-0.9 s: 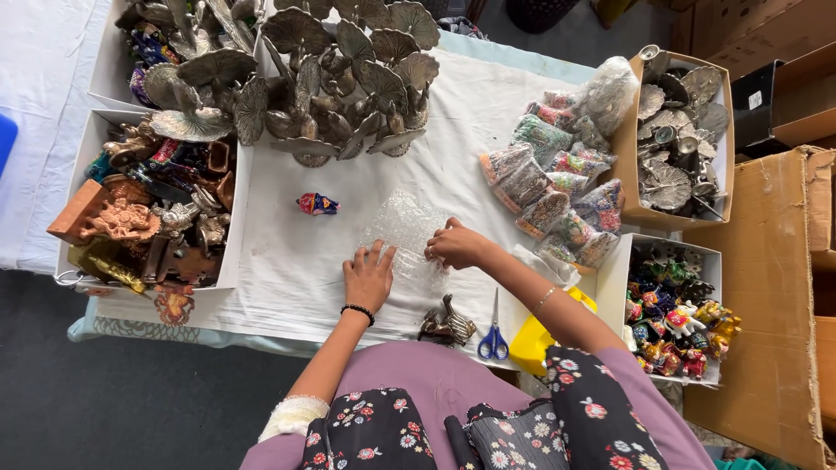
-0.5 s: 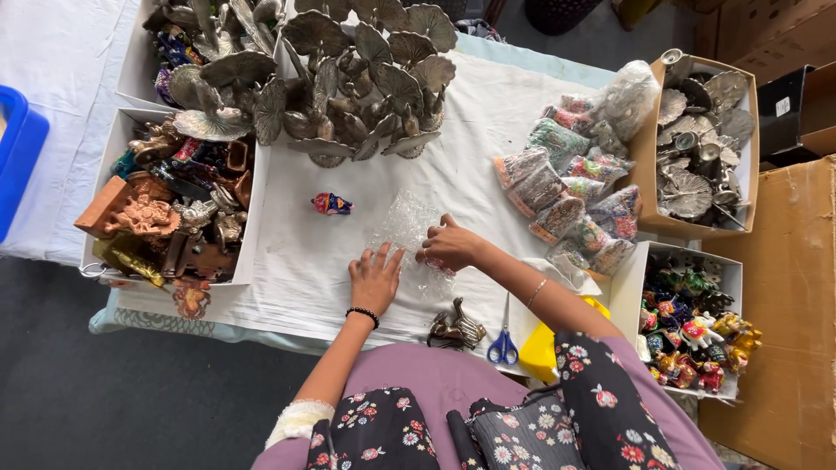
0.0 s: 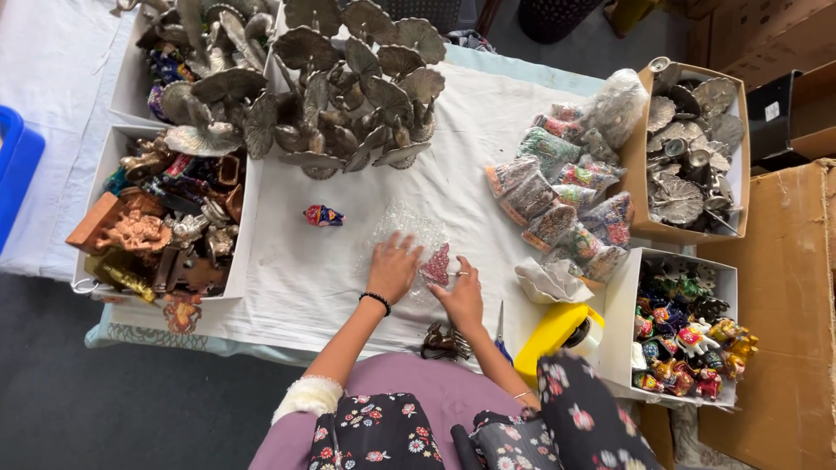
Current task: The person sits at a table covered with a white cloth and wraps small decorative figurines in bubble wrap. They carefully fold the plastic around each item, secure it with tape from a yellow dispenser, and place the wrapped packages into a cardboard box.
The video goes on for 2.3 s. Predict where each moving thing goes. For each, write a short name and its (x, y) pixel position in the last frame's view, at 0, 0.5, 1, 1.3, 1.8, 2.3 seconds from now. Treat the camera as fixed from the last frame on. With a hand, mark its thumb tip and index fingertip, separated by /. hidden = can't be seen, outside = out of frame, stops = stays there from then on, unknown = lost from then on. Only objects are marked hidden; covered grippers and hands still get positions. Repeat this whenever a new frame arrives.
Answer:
clear bubble wrap sheet: (410, 244) (413, 247) (439, 265) stops
left hand: (417, 264)/(421, 248) (400, 245)/(366, 226) (443, 276)/(445, 259) (446, 298)/(456, 281) (433, 309)/(458, 290) (412, 266)/(417, 261)
right hand: (430, 286)/(460, 261) (435, 284)/(451, 253) (438, 280)/(448, 261) (467, 281)/(465, 266) (456, 254)/(468, 246) (461, 265)/(467, 237)

